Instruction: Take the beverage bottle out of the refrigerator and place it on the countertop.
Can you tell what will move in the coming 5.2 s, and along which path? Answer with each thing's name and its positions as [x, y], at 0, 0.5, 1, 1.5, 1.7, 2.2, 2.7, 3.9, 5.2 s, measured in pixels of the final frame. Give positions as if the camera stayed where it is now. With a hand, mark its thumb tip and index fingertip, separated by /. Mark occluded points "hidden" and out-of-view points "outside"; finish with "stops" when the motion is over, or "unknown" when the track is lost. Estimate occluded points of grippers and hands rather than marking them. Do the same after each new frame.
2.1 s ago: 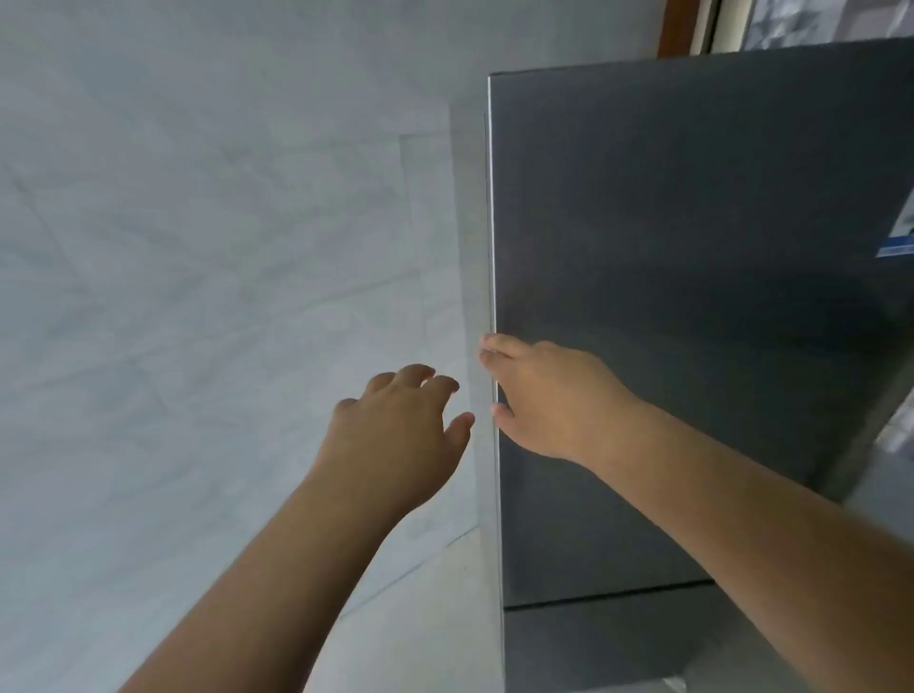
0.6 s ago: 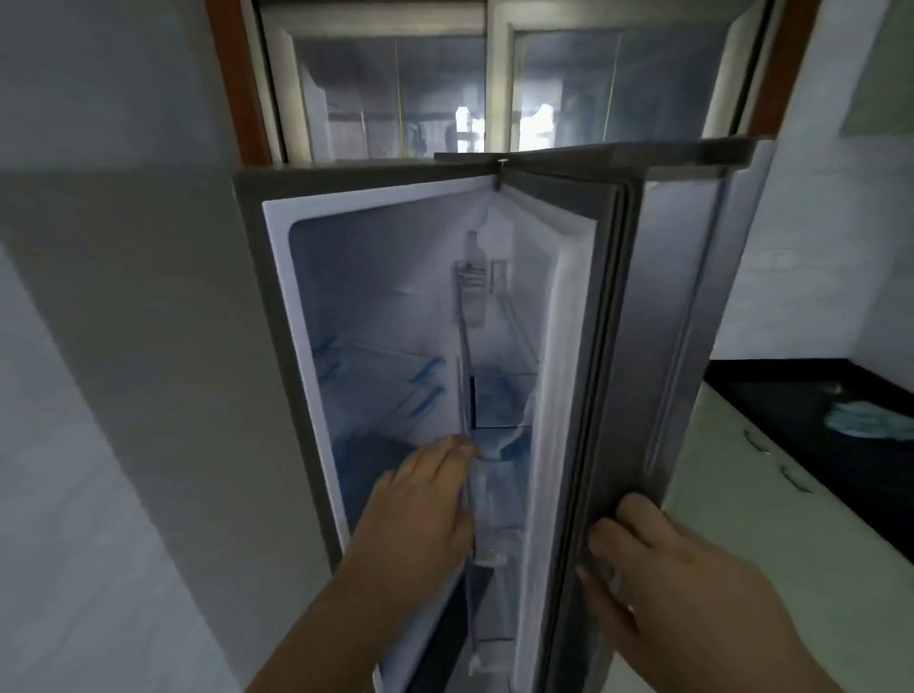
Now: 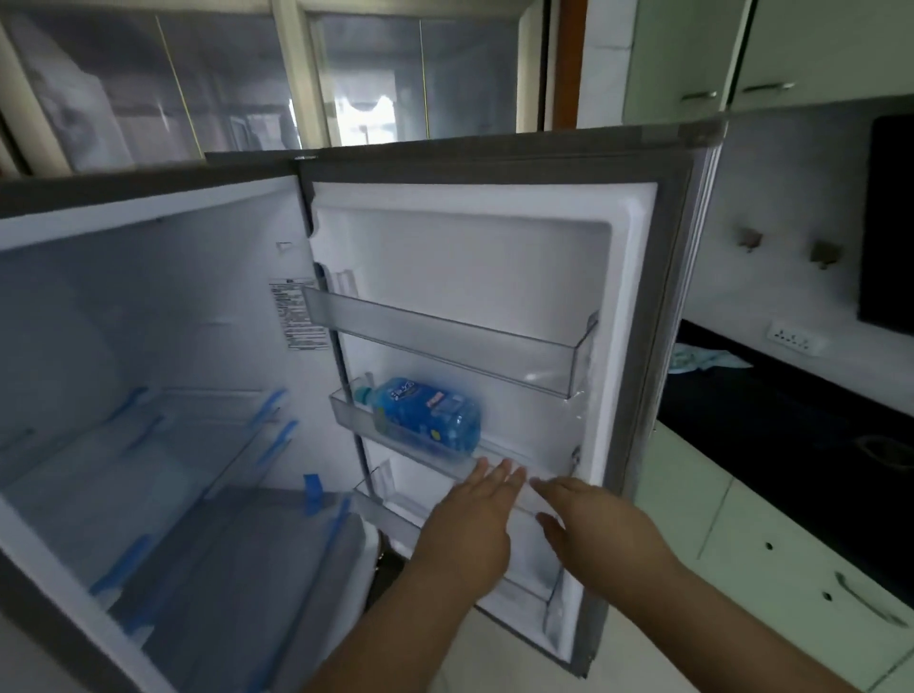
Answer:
gray refrigerator door: [493, 379] [487, 356] [500, 347] stops
blue beverage bottle: [424, 414] [424, 414] [424, 414] [449, 411] [456, 403] [474, 428] [552, 503] hidden hidden
teal bottle cap: [363, 396] [363, 396] [377, 396] [391, 397] [400, 397] [397, 367] [560, 406] hidden hidden
left hand: [491, 515]/[520, 451] [561, 448]/[571, 394] [442, 388]/[429, 360] [423, 403]/[399, 367] [423, 396]/[385, 356] [451, 404]/[420, 355] [520, 469]/[516, 391] unknown
right hand: [536, 509]/[526, 467] [602, 424]/[582, 414] [563, 385]/[559, 379] [474, 391]/[482, 356] [468, 397]/[478, 349] [477, 417]/[497, 375] [518, 519]/[535, 475] unknown

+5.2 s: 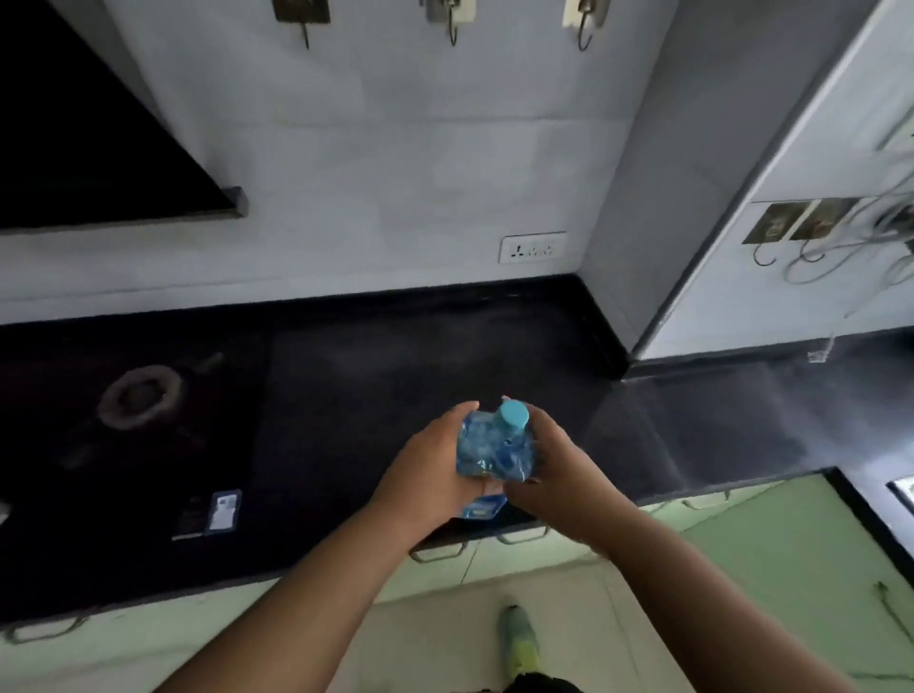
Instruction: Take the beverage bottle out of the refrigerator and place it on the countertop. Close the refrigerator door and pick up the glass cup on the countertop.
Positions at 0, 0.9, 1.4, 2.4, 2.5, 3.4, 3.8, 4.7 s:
blue beverage bottle: [494, 457] [483, 378] [482, 377] hidden hidden hidden hidden hidden
teal bottle cap: [513, 416] [480, 344] [479, 344] hidden hidden hidden hidden hidden
left hand: [504, 488]/[482, 400] [481, 389]/[470, 359] [480, 391]/[463, 346] outside outside unknown
right hand: [491, 491]/[501, 413] [482, 354]/[478, 339] [479, 353]/[479, 337] outside outside unknown

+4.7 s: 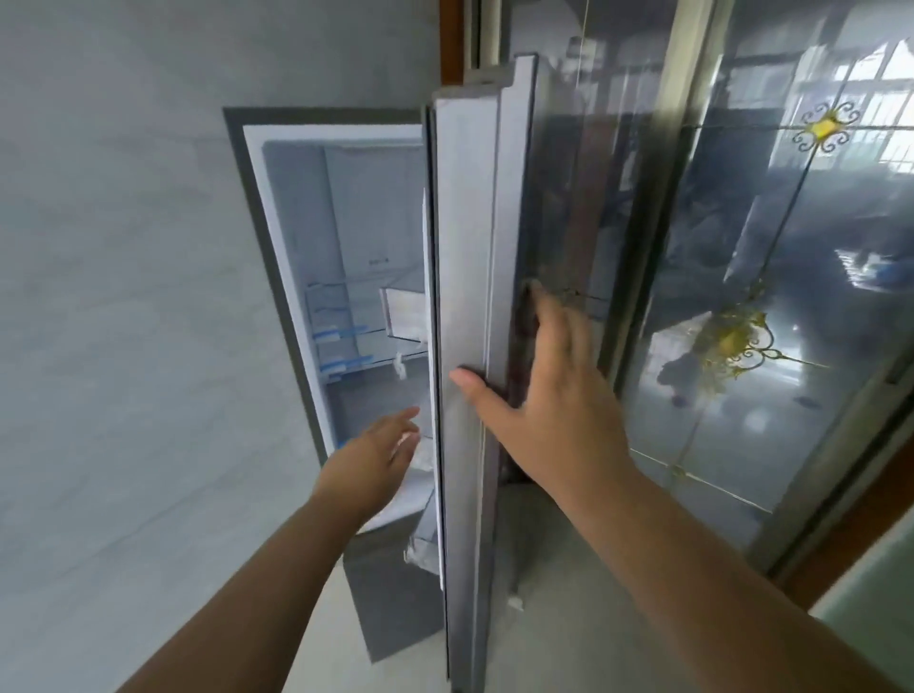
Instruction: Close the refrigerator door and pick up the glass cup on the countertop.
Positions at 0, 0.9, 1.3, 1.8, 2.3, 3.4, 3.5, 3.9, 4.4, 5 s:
gray refrigerator door: [478, 386] [441, 320] [418, 318] [400, 308] [378, 254] hidden hidden hidden hidden hidden
left hand: [416, 433]/[423, 419] [315, 366]/[286, 337] [276, 332]/[270, 318] [274, 324]/[267, 315] [403, 393]/[416, 375] [789, 488]/[792, 486] [809, 481]/[812, 478] [897, 444]/[908, 445] outside outside
right hand: [455, 374]/[535, 288] [303, 313]/[329, 251] [324, 313]/[326, 262] [318, 324]/[328, 276] [461, 381]/[480, 367] [902, 583]/outside outside outside outside outside

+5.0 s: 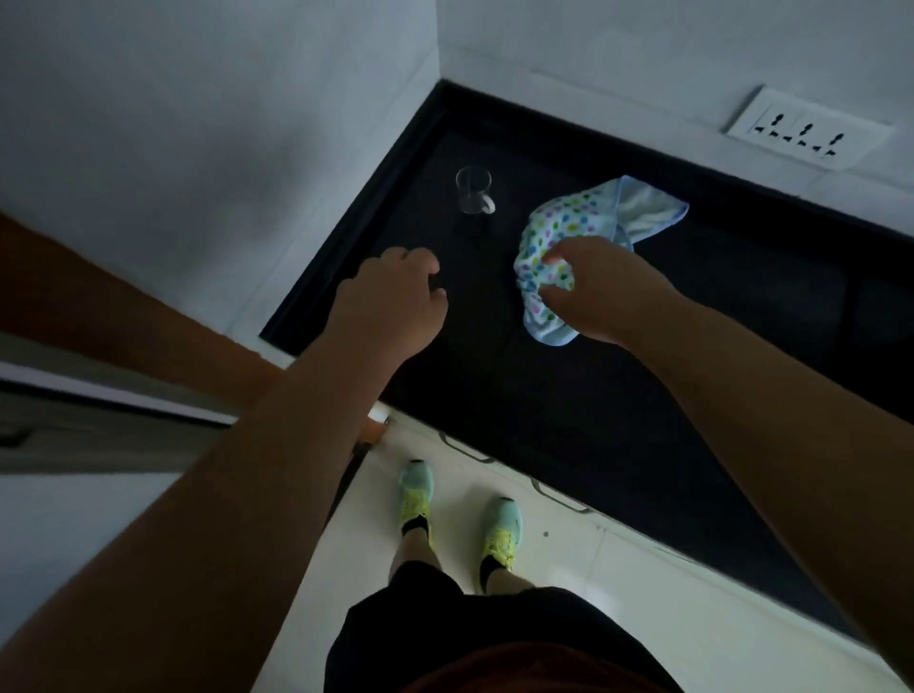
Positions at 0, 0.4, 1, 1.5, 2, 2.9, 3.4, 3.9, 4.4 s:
small glass cup with handle: [474, 191] [474, 191] [488, 201] [575, 212] [709, 199] outside hidden hidden hidden
left hand: [443, 288]/[436, 260] [474, 216]/[470, 171] [508, 216]/[478, 218] [565, 248]/[559, 219] [661, 185]/[673, 174] outside unknown
right hand: [541, 286]/[545, 255] [533, 248]/[541, 226] [541, 243]/[548, 224] [565, 247]/[564, 174] [672, 239]/[714, 177] outside unknown

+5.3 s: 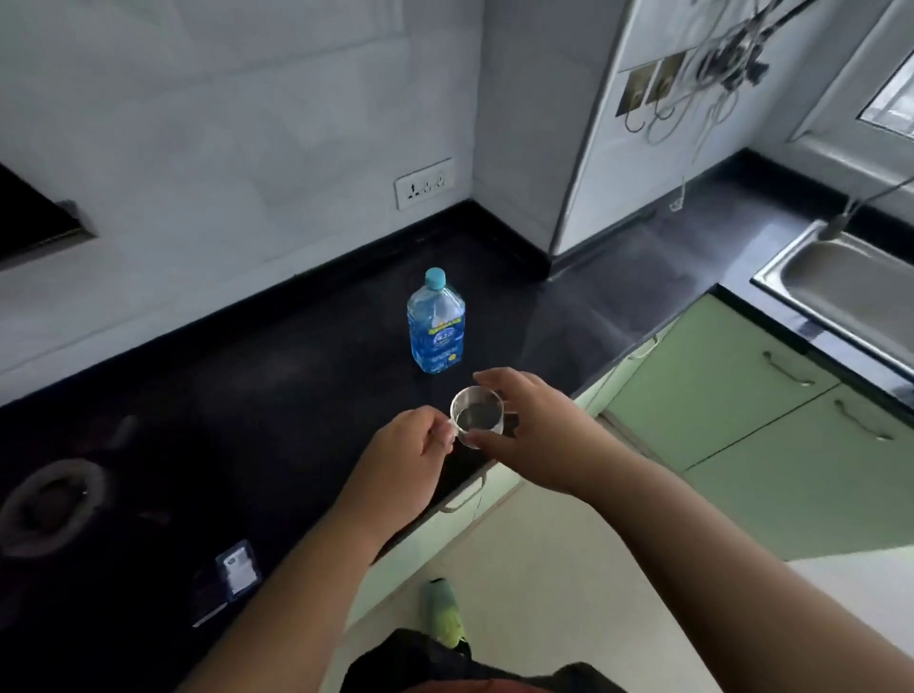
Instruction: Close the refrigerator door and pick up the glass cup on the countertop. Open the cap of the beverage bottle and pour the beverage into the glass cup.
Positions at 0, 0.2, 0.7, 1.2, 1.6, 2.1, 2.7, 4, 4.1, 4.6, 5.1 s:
blue beverage bottle: [436, 326] [436, 326] [433, 330] [469, 297] [482, 300] [487, 272] [454, 161] [422, 209] [427, 218] [419, 234] [412, 250]
teal bottle cap: [436, 277] [436, 277] [431, 282] [474, 248] [488, 247] [491, 205] [507, 16] [526, 24] [528, 25] [501, 39] [469, 98]
small glass cup with handle: [477, 414] [447, 370] [424, 335] [430, 339] [448, 337] [452, 344] stops
left hand: [446, 422]/[452, 442] [419, 376]/[430, 389] [406, 350]/[422, 356] [419, 350]/[429, 354] [444, 346]/[446, 354] [483, 312]/[440, 290] [527, 136]/[459, 102] [506, 179]/[443, 119] [510, 193]/[451, 126] [499, 204]/[435, 144] [488, 211]/[412, 173]
right hand: [465, 430]/[473, 372] [450, 325]/[463, 296] [431, 289]/[419, 274] [469, 253]/[470, 243] [478, 245]/[493, 237] [478, 210]/[482, 207] [491, 9]/[509, 38] outside/[515, 45] outside/[525, 35] [477, 32]/[487, 54] [479, 129]/[469, 119]

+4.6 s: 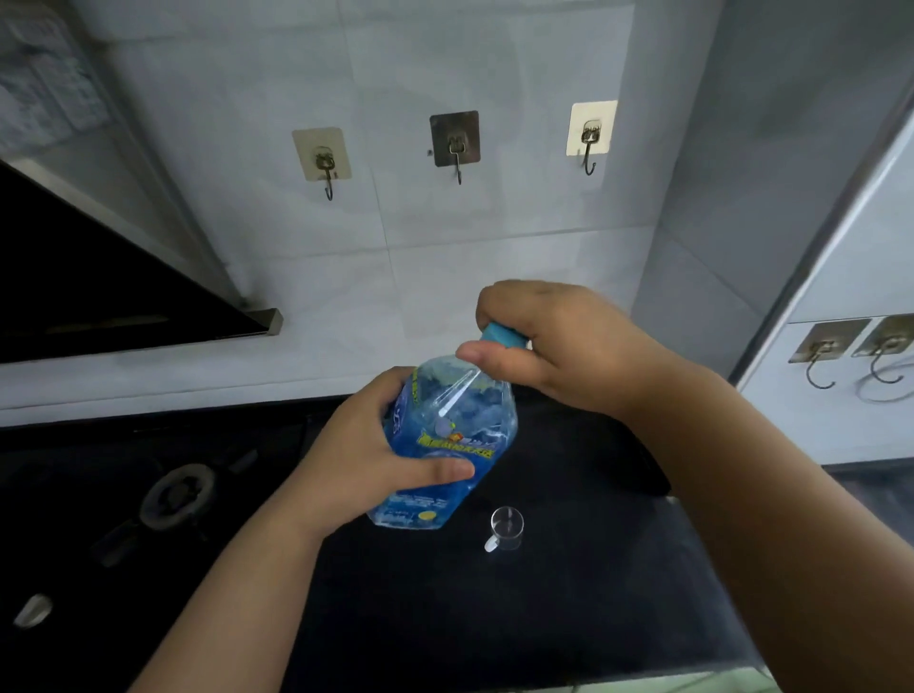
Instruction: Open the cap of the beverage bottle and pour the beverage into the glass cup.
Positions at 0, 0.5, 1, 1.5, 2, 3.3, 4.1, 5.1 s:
blue beverage bottle: [446, 439] [449, 438] [488, 451] [531, 471] [572, 488] [563, 512] [561, 513] [587, 440]
teal bottle cap: [503, 337] [490, 360] [549, 366] [562, 393] [593, 420] [574, 478] [569, 474] hidden
small glass cup with handle: [507, 527] [507, 527] [507, 527] [507, 527] [507, 527] [507, 527] [506, 527] [515, 408]
left hand: [472, 474]/[445, 389] [483, 463]/[442, 393] [513, 486]/[475, 416] [555, 499]/[517, 433] [583, 515]/[559, 459] [569, 545]/[547, 487] [498, 548]/[489, 538] [495, 407]/[494, 444]
right hand: [459, 339]/[499, 339] [499, 385]/[479, 381] [552, 383]/[546, 379] [560, 408]/[567, 396] [585, 440]/[574, 410] [570, 490]/[568, 470] [567, 555]/[563, 484] [564, 456]/[599, 409]

